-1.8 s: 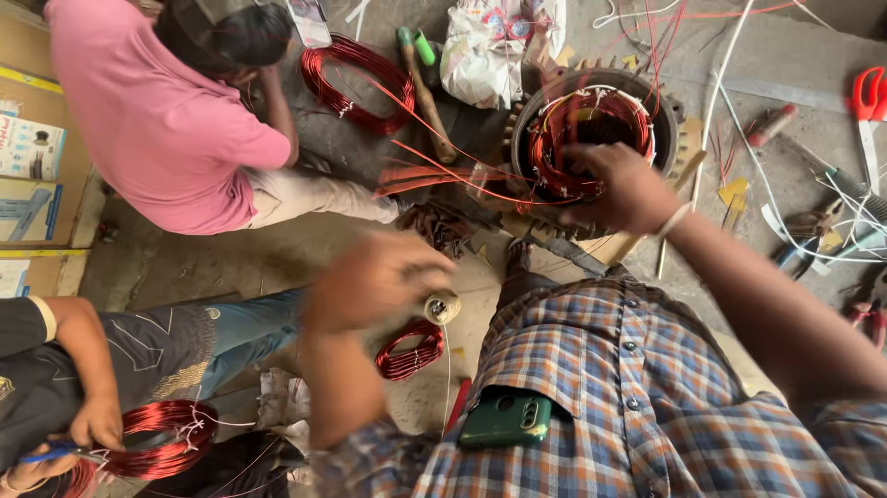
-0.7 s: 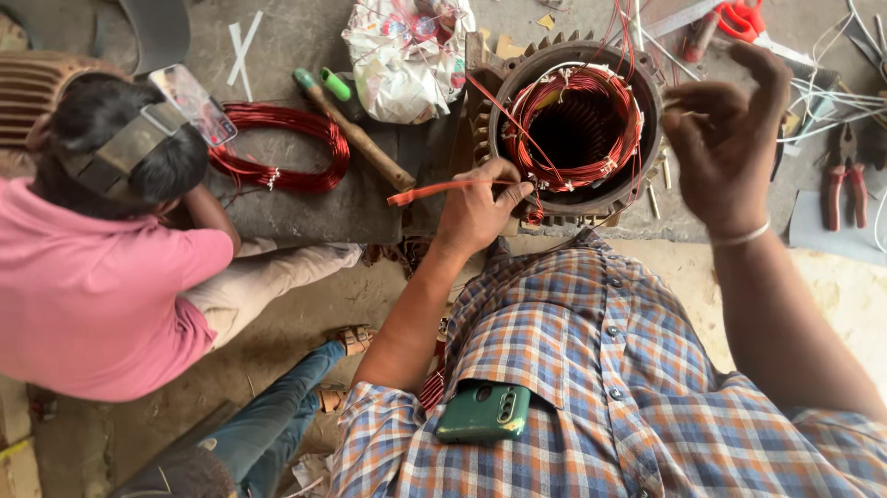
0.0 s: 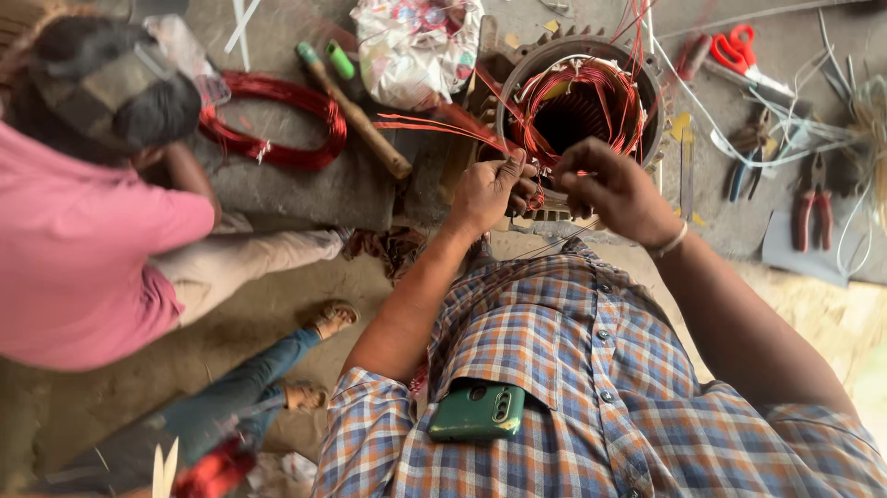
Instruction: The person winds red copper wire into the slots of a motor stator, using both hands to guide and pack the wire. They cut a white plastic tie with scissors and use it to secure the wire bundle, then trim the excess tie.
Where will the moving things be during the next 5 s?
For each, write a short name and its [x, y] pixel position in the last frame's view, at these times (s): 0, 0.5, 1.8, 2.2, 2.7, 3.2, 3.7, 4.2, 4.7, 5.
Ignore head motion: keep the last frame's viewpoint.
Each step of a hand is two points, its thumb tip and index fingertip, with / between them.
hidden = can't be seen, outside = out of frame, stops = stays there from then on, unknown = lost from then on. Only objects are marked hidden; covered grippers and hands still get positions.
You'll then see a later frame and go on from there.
bunch of red copper lead wires: [450, 130] [541, 212] [548, 215] [584, 209] hidden hidden hidden hidden [512, 206] [512, 206]
left hand: [523, 154]/[534, 174] [535, 231]/[540, 218] [479, 215]/[473, 204] [495, 208]/[492, 198] [583, 57]/[566, 56] [467, 208]/[460, 229] [516, 197]/[524, 214] [506, 207]/[501, 217] [492, 245]/[477, 226] [493, 239]/[466, 210]
right hand: [560, 182]/[555, 171] [546, 145]/[532, 129] outside [803, 472]/[775, 459] [522, 198]/[511, 178] [633, 182]/[613, 179] [642, 197]/[620, 187] [629, 211]/[627, 178] [605, 200]/[639, 164] [637, 197]/[628, 189]

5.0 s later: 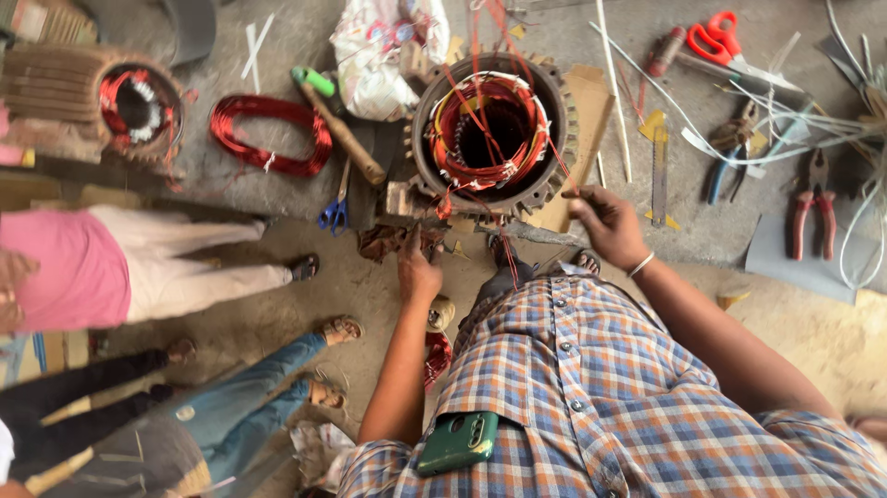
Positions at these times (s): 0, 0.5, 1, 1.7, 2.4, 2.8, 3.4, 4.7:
long red copper lead wire: hidden hidden hidden [525, 214] [610, 49] [611, 51] [598, 2] [587, 22]
red copper lead wire strands: hidden hidden hidden [484, 13] [484, 13] [484, 13] [484, 13] [419, 113]
left hand: [443, 241]/[418, 215] [426, 241]/[427, 227] [410, 241]/[422, 227] [385, 235]/[382, 219] [505, 115]/[517, 93] [545, 124]/[553, 57] [432, 124]/[498, 124] [512, 88]/outside
right hand: [571, 203]/[565, 195] [567, 189]/[574, 181] [551, 177]/[558, 194] [619, 131]/[620, 127] outside outside [607, 21]/[599, 27] [574, 42]/[571, 53]

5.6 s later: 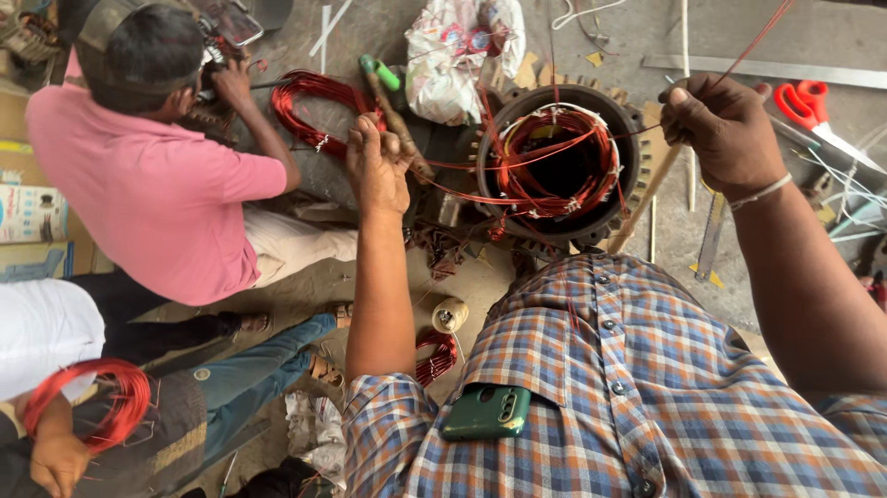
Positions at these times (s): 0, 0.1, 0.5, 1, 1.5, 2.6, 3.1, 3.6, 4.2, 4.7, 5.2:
long red copper lead wire: [700, 97] [694, 97] [701, 102] [702, 77] stops
red copper lead wire strands: [437, 177] [434, 173] [429, 184] [397, 159] [481, 119] [511, 114] [530, 110] [504, 123] stops
left hand: [364, 120]/[376, 120] [375, 123]/[379, 125] [396, 172]/[384, 166] [400, 151]/[392, 147] [487, 150]/[485, 147] [465, 157]/[463, 142] [464, 231]/[461, 220] [526, 241]/[515, 205] [552, 233]/[544, 218] [559, 243]/[555, 221] [531, 281]/[531, 267]
right hand: [678, 95]/[671, 104] [674, 96]/[670, 104] [677, 104]/[669, 110] [570, 180]/[555, 150] [551, 162]/[565, 167] [555, 176]/[557, 173] [550, 179]/[553, 180] [605, 179]/[592, 169] [682, 169]/[673, 165] [761, 155]/[762, 149] [786, 191]/[808, 177]

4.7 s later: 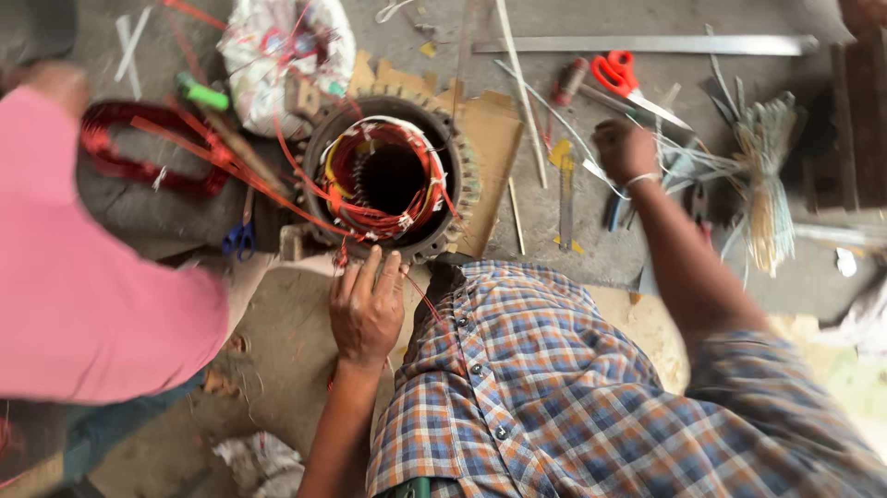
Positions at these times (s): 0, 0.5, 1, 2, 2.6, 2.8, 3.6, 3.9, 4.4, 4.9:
white plastic tie: hidden hidden [483, 258] [424, 230] [424, 229] [407, 280] [488, 353] [551, 321] [608, 223] [573, 238]
left hand: [401, 269]/[392, 247] [390, 309]/[387, 294] [412, 286]/[419, 272] [351, 232]/[335, 220] [346, 227]/[337, 216] [363, 263]/[363, 262] [511, 304]/[519, 284] [568, 291]/[574, 239] [555, 219]/[556, 206] [560, 249]/[557, 246]
right hand: [591, 130]/[593, 123] [617, 163]/[633, 146] [567, 239]/[562, 232] [439, 126]/[441, 121] [444, 122]/[447, 117] [479, 153]/[478, 152] [539, 313]/[538, 305] [567, 303]/[570, 291] [676, 230]/[687, 227] [623, 226]/[619, 212]

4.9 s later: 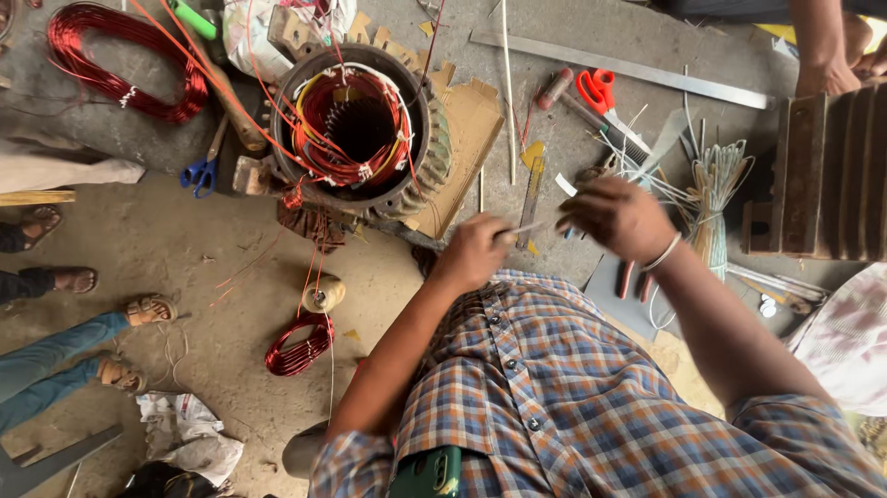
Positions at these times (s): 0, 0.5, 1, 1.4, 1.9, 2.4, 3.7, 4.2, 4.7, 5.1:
red-handled scissors: [610, 115] [598, 81] [640, 59] [596, 229] [594, 232] [592, 234] [564, 252] [599, 226] [613, 226] [557, 222]
white plastic tie: [524, 230] [487, 215] [487, 199] [512, 188] [553, 202] [526, 189] [530, 188] [540, 129] [568, 221] [513, 227]
left hand: [509, 237]/[509, 235] [464, 254]/[463, 248] [466, 233]/[468, 234] [497, 217]/[497, 217] [519, 230]/[516, 223] [501, 221]/[505, 219] [522, 188]/[527, 190] [492, 112]/[496, 108] [541, 195]/[548, 198] [440, 246]/[451, 248]
right hand: [566, 219]/[564, 204] [555, 93]/[606, 40] [632, 83]/[630, 71] [597, 264]/[577, 249] [528, 203]/[527, 214] [568, 259]/[589, 252] [564, 272]/[544, 266] [668, 246]/[590, 271] [704, 244]/[629, 260] [547, 235]/[571, 221]

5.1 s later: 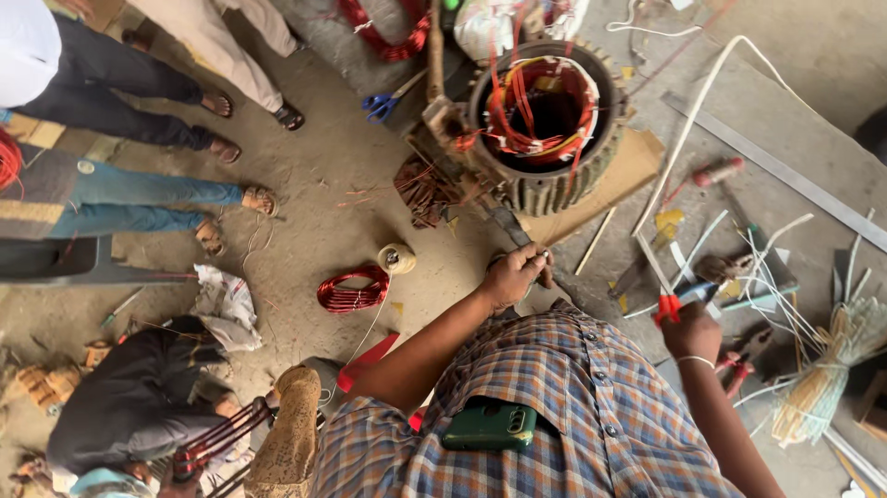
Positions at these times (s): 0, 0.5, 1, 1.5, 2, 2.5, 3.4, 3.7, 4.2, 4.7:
red-handled scissors: [665, 290] [631, 289] [631, 289] [631, 289] [631, 289] hidden hidden hidden hidden hidden
white plastic tie: [628, 267] [561, 240] [460, 217] [406, 167] [503, 147] [387, 120] [363, 119] [378, 175] [351, 125] [367, 156]
bunch of red copper lead wires: [451, 155] [451, 155] [451, 155] [465, 133] [432, 151] [423, 161] [415, 159] [421, 151] [412, 144] [411, 146]
left hand: [547, 255]/[555, 262] [558, 224]/[568, 226] [479, 230]/[489, 221] [432, 193]/[442, 190] [492, 157]/[491, 146] [403, 166]/[399, 158] [400, 162]/[404, 156] [405, 150]/[397, 142] [392, 149]/[393, 140] [393, 142]/[389, 138]
right hand: [649, 297]/[678, 297] [553, 257]/[557, 240] [491, 223]/[482, 224] [504, 147]/[495, 140] [477, 164]/[475, 153] [417, 165]/[423, 159] [415, 160]/[419, 165] [425, 152]/[423, 156] [416, 148]/[423, 146] [412, 148]/[416, 148]

